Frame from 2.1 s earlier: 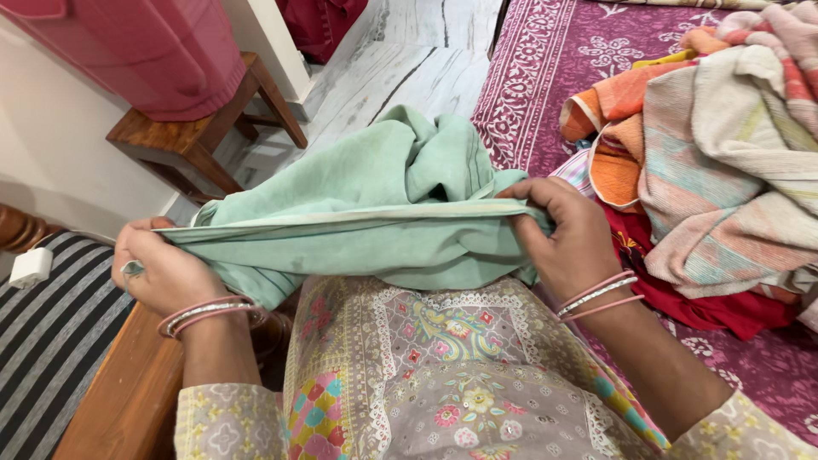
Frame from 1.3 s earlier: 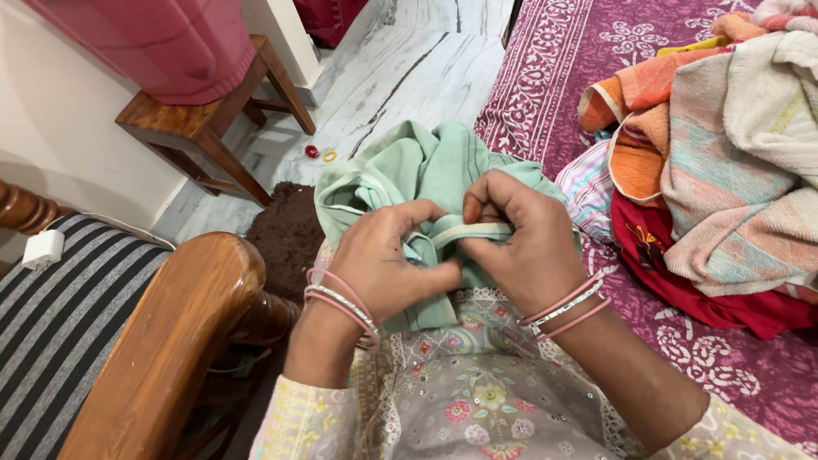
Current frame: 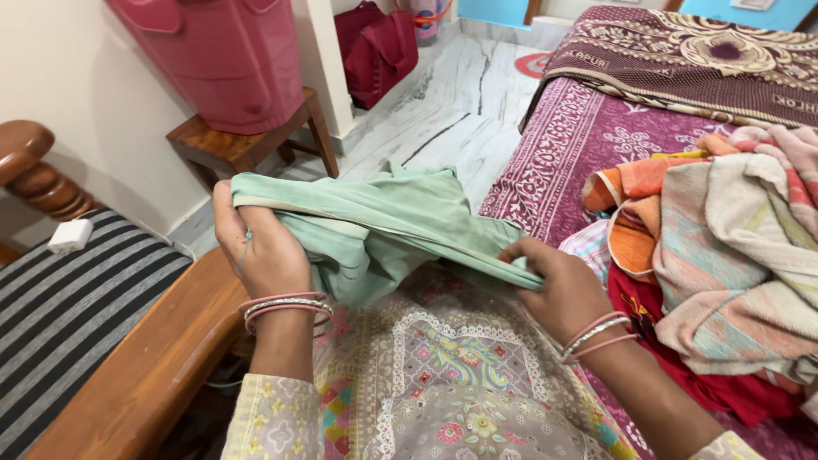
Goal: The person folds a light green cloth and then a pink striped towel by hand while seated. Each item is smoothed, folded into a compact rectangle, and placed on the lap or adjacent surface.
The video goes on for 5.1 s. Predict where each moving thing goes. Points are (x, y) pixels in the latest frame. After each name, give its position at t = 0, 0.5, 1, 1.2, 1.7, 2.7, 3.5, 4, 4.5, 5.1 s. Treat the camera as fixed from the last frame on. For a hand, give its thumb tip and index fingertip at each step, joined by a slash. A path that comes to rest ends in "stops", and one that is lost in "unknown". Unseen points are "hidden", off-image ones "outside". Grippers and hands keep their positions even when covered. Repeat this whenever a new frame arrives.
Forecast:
light green cloth: (383, 230) (389, 209) (382, 193) (376, 163) (446, 60) (520, 252) (437, 269) (431, 273) (443, 265) (446, 265)
left hand: (246, 187)/(265, 188) (222, 185)/(239, 171) (217, 175)/(283, 162) (218, 125)/(279, 113) (253, 54)/(285, 62) (499, 376)/(471, 342) (390, 271)/(394, 271) (411, 269)/(407, 261) (419, 270)/(415, 241) (425, 283)/(419, 235)
right hand: (505, 287)/(506, 261) (573, 229)/(576, 215) (520, 168)/(477, 179) (520, 121)/(477, 127) (712, 60)/(709, 51) (733, 227)/(740, 209) (431, 295)/(419, 256) (431, 284)/(416, 270) (436, 275)/(420, 258) (442, 280)/(412, 262)

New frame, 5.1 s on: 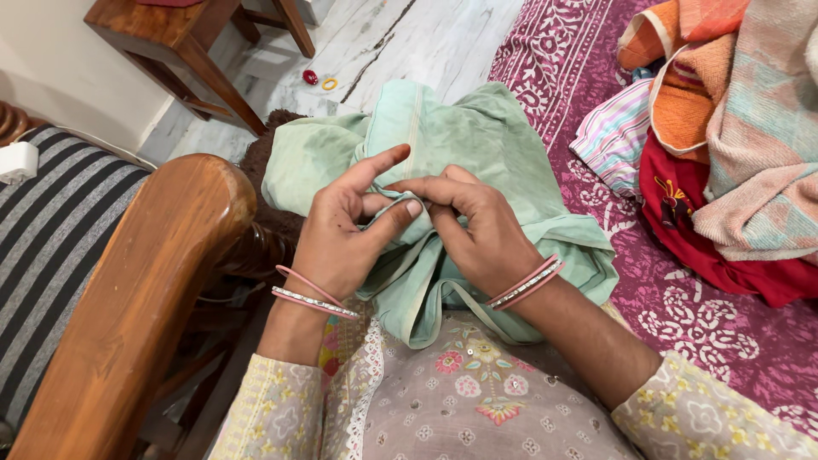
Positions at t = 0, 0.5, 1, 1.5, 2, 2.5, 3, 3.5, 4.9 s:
light green cloth: (441, 185) (437, 191) (416, 191) (376, 166) (379, 179) (378, 176) (346, 125) (418, 80) (413, 83)
left hand: (416, 211)/(406, 149) (404, 206)/(405, 190) (260, 107)/(261, 109) (130, 29)/(158, 62) (137, 67)/(162, 89) (154, 70)/(180, 94) (87, 35)/(120, 67) outside/(106, 40) (100, 24)/(124, 66)
right hand: (437, 206)/(399, 186) (422, 210)/(387, 187) (442, 204)/(432, 199) (439, 231)/(439, 216) (411, 271)/(426, 234) (379, 284)/(406, 231) (527, 134)/(542, 123) (693, 70)/(716, 50) (658, 41)/(660, 35)

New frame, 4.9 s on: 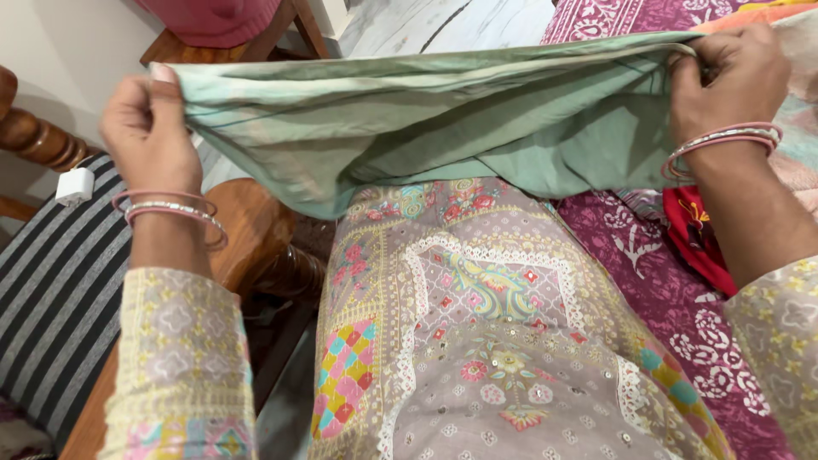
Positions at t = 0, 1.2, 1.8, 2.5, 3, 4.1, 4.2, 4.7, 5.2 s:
light green cloth: (441, 115) (377, 11) (380, 59) outside (576, 141) (560, 152) (561, 150) (574, 150) (489, 190)
left hand: (158, 68)/(176, 103) outside (180, 3)/(191, 13) outside (278, 191)/(283, 207) (575, 306)/(555, 208) (581, 303)/(568, 231) (576, 309)/(567, 263) (586, 317)/(576, 272)
right hand: (685, 71)/(687, 65) outside outside outside (746, 192)/(757, 205) (713, 141)/(744, 148) (718, 134)/(747, 131) outside (570, 58)/(562, 40)

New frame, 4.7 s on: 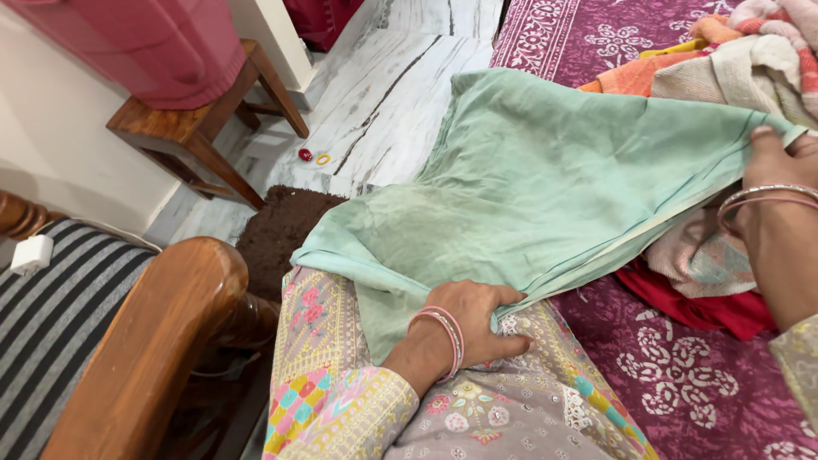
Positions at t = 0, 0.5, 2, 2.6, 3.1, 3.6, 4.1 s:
light green cloth: (511, 198) (436, 244) (436, 242) (430, 238) (414, 246) (384, 241) (303, 187)
left hand: (524, 347)/(514, 303) (534, 352)/(524, 310) (360, 277)/(356, 269) (364, 276)/(361, 249) (308, 223)/(302, 223) (244, 190)/(239, 195) (147, 136)/(144, 154)
right hand: (761, 126)/(759, 125) (490, 129)/(481, 115) (382, 263)/(376, 258) (379, 272)/(367, 264) (392, 309)/(382, 291) (463, 326)/(464, 297) (419, 244)/(422, 227)

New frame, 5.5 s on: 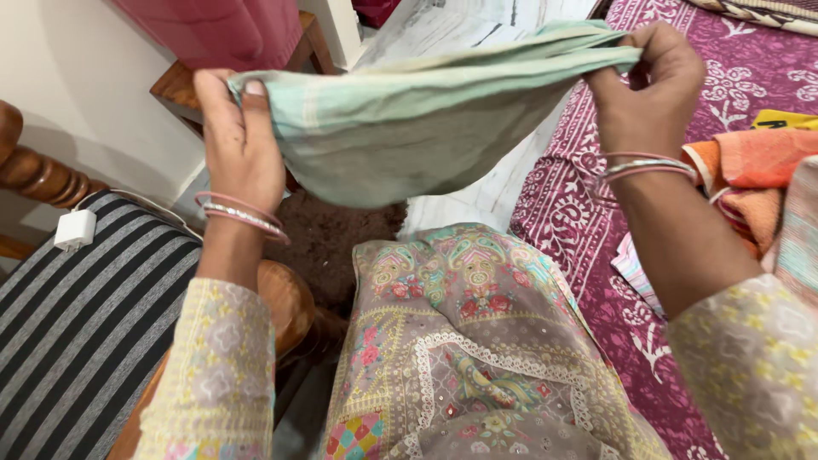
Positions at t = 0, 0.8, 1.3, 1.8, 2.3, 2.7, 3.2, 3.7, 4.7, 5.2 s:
light green cloth: (415, 121) (495, 322) (554, 348) (540, 382) (545, 381) (512, 303) (506, 295) (492, 275) (489, 318) (496, 341)
left hand: (251, 73)/(245, 87) (363, 368)/(386, 322) (452, 441)/(450, 359) outside/(397, 410) (370, 430)/(378, 374) (376, 282)/(366, 252) (379, 284)/(376, 249) (377, 273)/(363, 245) (366, 352)/(338, 303) (376, 396)/(341, 350)
right hand: (589, 58)/(616, 66) (615, 416)/(587, 313) (666, 415)/(637, 372) outside/(611, 427) (718, 412)/(659, 325) (620, 255)/(644, 218) (609, 265)/(600, 215) (579, 248)/(587, 217) (613, 325)/(609, 350) (612, 365)/(630, 344)

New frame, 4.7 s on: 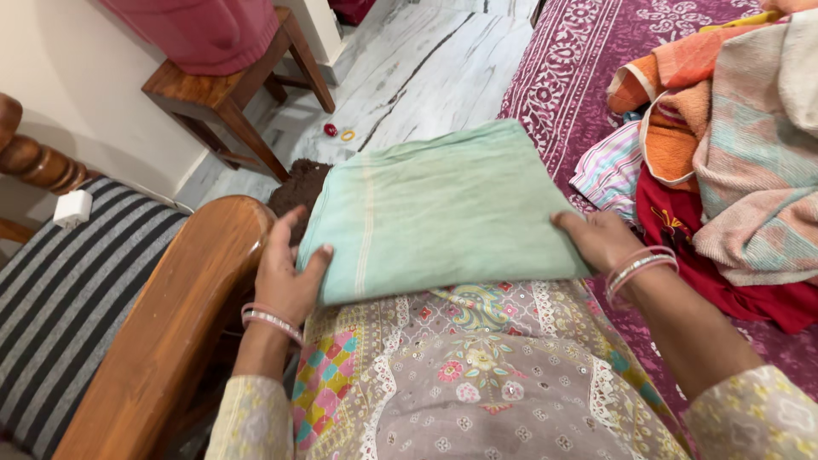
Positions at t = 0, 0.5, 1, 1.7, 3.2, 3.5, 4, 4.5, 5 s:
light green cloth: (441, 215) (452, 240) (449, 239) (443, 231) (451, 239) (460, 240) (462, 236) (461, 230) (462, 210)
left hand: (330, 244)/(303, 205) (346, 292)/(313, 259) (335, 232)/(328, 199) (355, 234)/(339, 197) (325, 293)/(327, 243) (323, 286)/(327, 229) (340, 246)/(350, 222) (331, 245)/(330, 220) (331, 251)/(332, 254)
right hand: (555, 216)/(558, 245) (557, 251)/(577, 239) (530, 194)/(522, 155) (508, 203)/(512, 165) (585, 252)/(576, 212) (597, 236)/(581, 201) (556, 242)/(573, 179) (582, 205)/(569, 191) (574, 174)/(562, 182)

